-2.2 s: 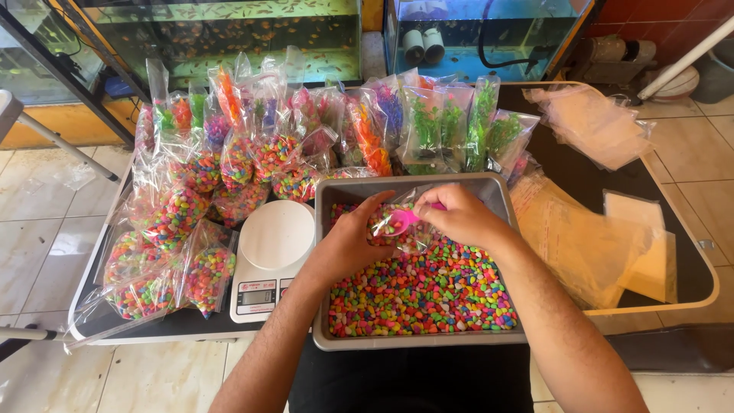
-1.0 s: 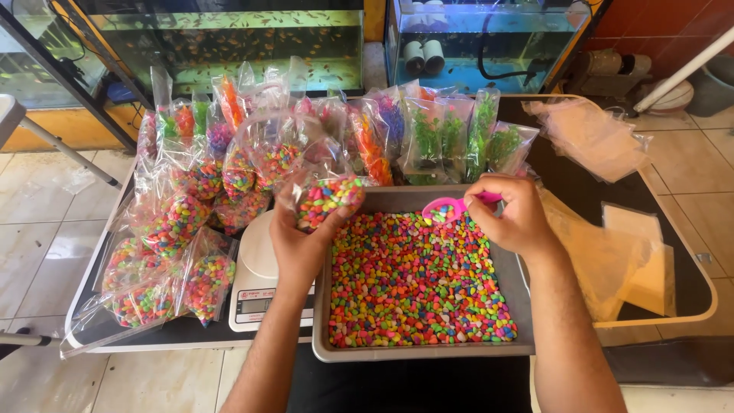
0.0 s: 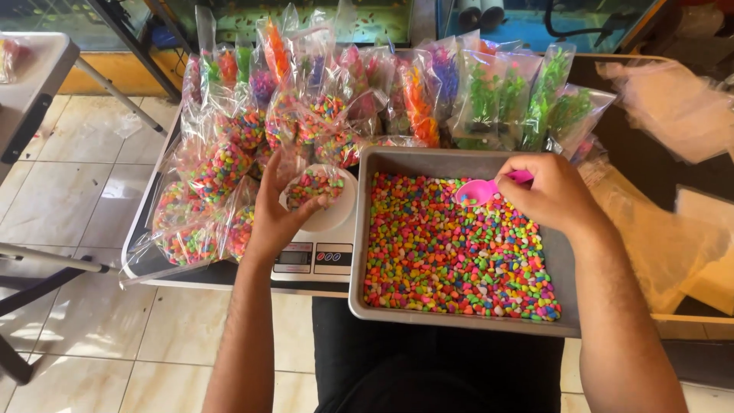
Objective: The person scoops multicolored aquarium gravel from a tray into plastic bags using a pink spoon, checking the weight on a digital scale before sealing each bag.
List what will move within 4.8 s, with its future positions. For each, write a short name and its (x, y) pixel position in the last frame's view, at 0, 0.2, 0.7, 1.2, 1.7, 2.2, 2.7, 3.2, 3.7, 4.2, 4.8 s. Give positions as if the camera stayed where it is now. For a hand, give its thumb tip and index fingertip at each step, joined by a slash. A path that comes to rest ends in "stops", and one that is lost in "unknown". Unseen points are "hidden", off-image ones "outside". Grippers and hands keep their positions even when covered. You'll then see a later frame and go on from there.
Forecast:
pink plastic spoon: (490, 187) (489, 188) (490, 189) (491, 189) (469, 222) (472, 232) stops
clear plastic gravel bag: (313, 181) (316, 184) (316, 184) (316, 184) (314, 179) (326, 153) (479, 159) (473, 155) (467, 156) (463, 174) (467, 175)
left hand: (328, 199)/(279, 148) (315, 198)/(265, 140) (297, 190)/(261, 140) (299, 191)/(266, 142) (298, 181)/(303, 198) (287, 152)/(316, 144) (452, 132)/(475, 145) (473, 179)/(460, 132) (474, 184)/(465, 145) (437, 141)/(468, 160) (441, 144)/(462, 143)
right hand: (495, 184)/(503, 195) (503, 183)/(501, 199) (503, 185)/(501, 201) (503, 185)/(502, 201) (479, 220)/(479, 207) (473, 214)/(475, 177) (465, 193)/(466, 141) (474, 185)/(480, 154) (493, 156)/(485, 151) (506, 151)/(502, 155) (488, 158)/(482, 152)

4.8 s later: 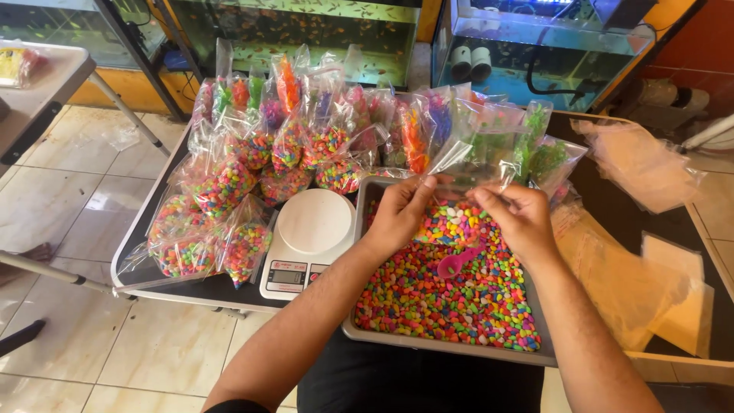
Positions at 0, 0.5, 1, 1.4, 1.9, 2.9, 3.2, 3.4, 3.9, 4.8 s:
clear plastic gravel bag: (456, 206) (452, 224) (462, 231) (416, 209) (116, 196) (186, 217) (182, 218) (190, 207) (217, 211) (217, 211)
left hand: (435, 177)/(453, 178) (428, 185)/(440, 197) (449, 212)/(437, 181) (408, 207)/(413, 183) (128, 207)/(98, 184) (168, 185)/(126, 168) (152, 170)/(157, 183) (168, 180)/(175, 192) (179, 152)/(176, 131) (455, 171)/(459, 168)
right hand: (475, 192)/(470, 187) (496, 195)/(493, 204) (499, 190)/(493, 201) (506, 182)/(507, 160) (486, 190)/(481, 170) (483, 196)/(477, 178) (482, 196)/(474, 182) (483, 199)/(475, 185) (486, 198)/(478, 182) (581, 263)/(604, 245)

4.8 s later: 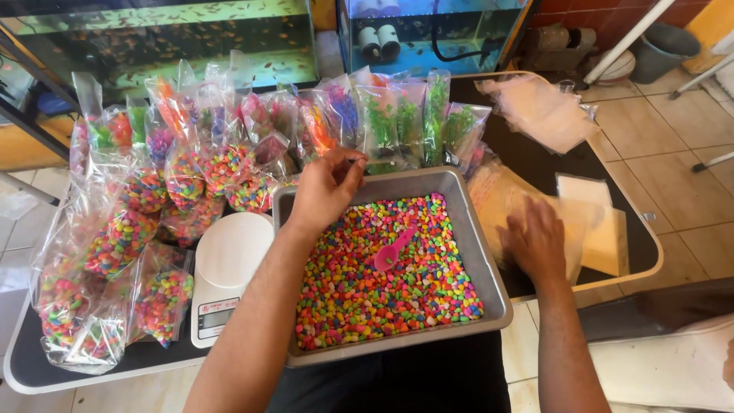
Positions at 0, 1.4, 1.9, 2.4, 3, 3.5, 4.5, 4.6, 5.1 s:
pink plastic spoon: (393, 249) (393, 249) (393, 249) (393, 249) (393, 249) (379, 203) (366, 214) (365, 226) (379, 281)
clear plastic gravel bag: (548, 229) (374, 169) (373, 149) (366, 200) (346, 173) (291, 158) (295, 144) (301, 144) (331, 152)
left hand: (362, 164)/(365, 160) (366, 178)/(391, 148) (351, 149)/(348, 144) (382, 153)/(392, 152) (335, 143)/(348, 155) (297, 142)/(298, 145) (307, 132)/(306, 135) (310, 132)/(309, 134) (331, 139)/(334, 144)
right hand: (508, 220)/(525, 198) (409, 135)/(403, 150) (415, 167)/(409, 183) (368, 197)/(366, 184) (393, 217)/(393, 208) (393, 214)/(392, 215) (375, 215)/(370, 218) (377, 220)/(373, 229) (376, 286)/(378, 289)

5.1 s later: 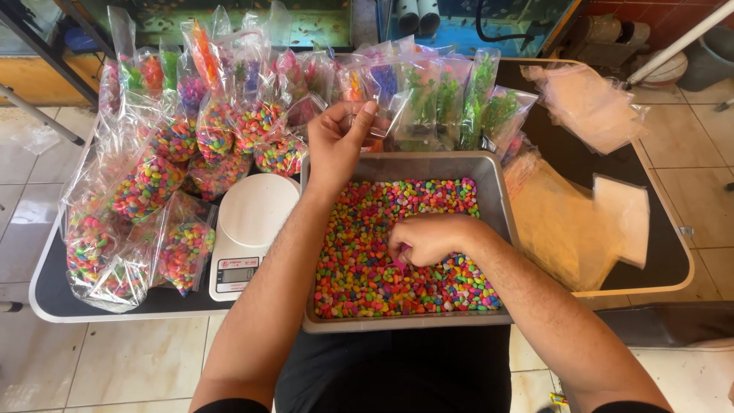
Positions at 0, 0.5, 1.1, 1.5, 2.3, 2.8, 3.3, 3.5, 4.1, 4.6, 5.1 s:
pink plastic spoon: (401, 257) (429, 223) (499, 138) (489, 141) (460, 146) (460, 147) (484, 223) (453, 244) (413, 265) (440, 194) (455, 139)
clear plastic gravel bag: (373, 118) (412, 149) (439, 190) (423, 184) (433, 194) (426, 189) (419, 176) (412, 171) (403, 164) (397, 166) (413, 184)
left hand: (375, 104)/(376, 109) (409, 141)/(407, 138) (433, 172)/(438, 170) (428, 151)/(444, 162) (443, 163)/(453, 174) (421, 136)/(441, 142) (405, 121)/(427, 129) (399, 126)/(418, 132) (402, 140)/(409, 151) (408, 151)/(411, 154) (421, 168)/(426, 170)
right hand: (399, 262)/(399, 265) (434, 210)/(433, 230) (517, 129)/(504, 150) (500, 129)/(498, 153) (474, 137)/(458, 153) (475, 146)/(464, 145) (499, 216)/(484, 222) (473, 245)/(467, 247) (413, 260)/(411, 270) (461, 182)/(451, 200) (471, 131)/(471, 148)

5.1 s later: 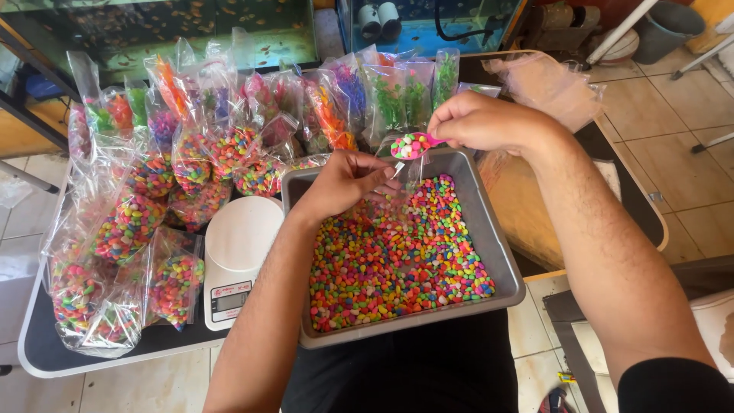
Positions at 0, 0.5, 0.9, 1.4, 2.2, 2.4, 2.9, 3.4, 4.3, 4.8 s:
pink plastic spoon: (421, 142) (408, 143) (413, 140) (407, 145) (414, 141) (441, 137) (428, 229) (386, 252) (426, 145) (429, 145)
clear plastic gravel bag: (390, 189) (385, 191) (385, 188) (384, 191) (381, 180) (383, 182) (387, 177) (388, 170) (381, 185) (381, 185)
left hand: (395, 173)/(400, 174) (390, 154)/(407, 169) (380, 146)/(402, 165) (380, 144)/(394, 162) (356, 128)/(380, 127) (380, 145)/(385, 131) (375, 156)/(383, 160) (383, 151)/(390, 157) (388, 163)/(391, 162) (391, 172)/(395, 165)
right hand: (436, 132)/(438, 148) (418, 131)/(417, 144) (425, 130)/(419, 143) (418, 137)/(417, 149) (425, 138)/(427, 144) (448, 136)/(449, 144) (441, 221)/(445, 229) (387, 250)/(383, 256) (438, 130)/(431, 146) (436, 129)/(436, 144)

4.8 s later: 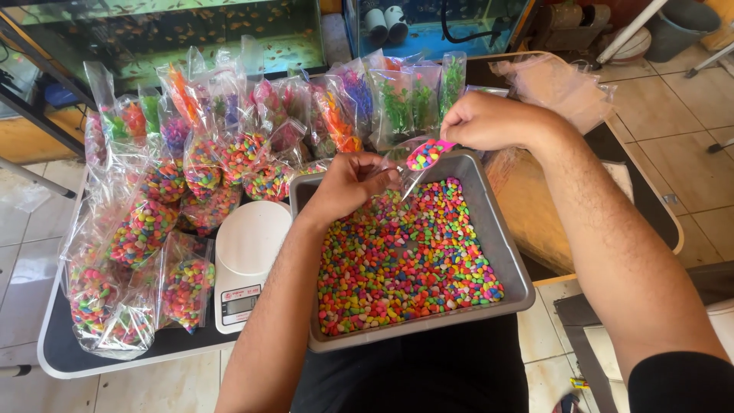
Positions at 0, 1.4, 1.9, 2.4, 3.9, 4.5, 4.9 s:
pink plastic spoon: (436, 149) (379, 148) (464, 228) hidden (432, 138) (398, 149) (384, 148)
left hand: (398, 177)/(401, 170) (360, 132)/(375, 128) (398, 197)/(390, 147) (385, 178)/(389, 166) (391, 180)/(392, 172) (400, 175)/(398, 164) (357, 130)/(386, 140)
right hand: (442, 133)/(442, 148) (401, 145)/(401, 153) (485, 231)/(480, 229) (409, 267)/(420, 280) (442, 126)/(438, 138) (408, 144)/(411, 157) (391, 141)/(384, 147)

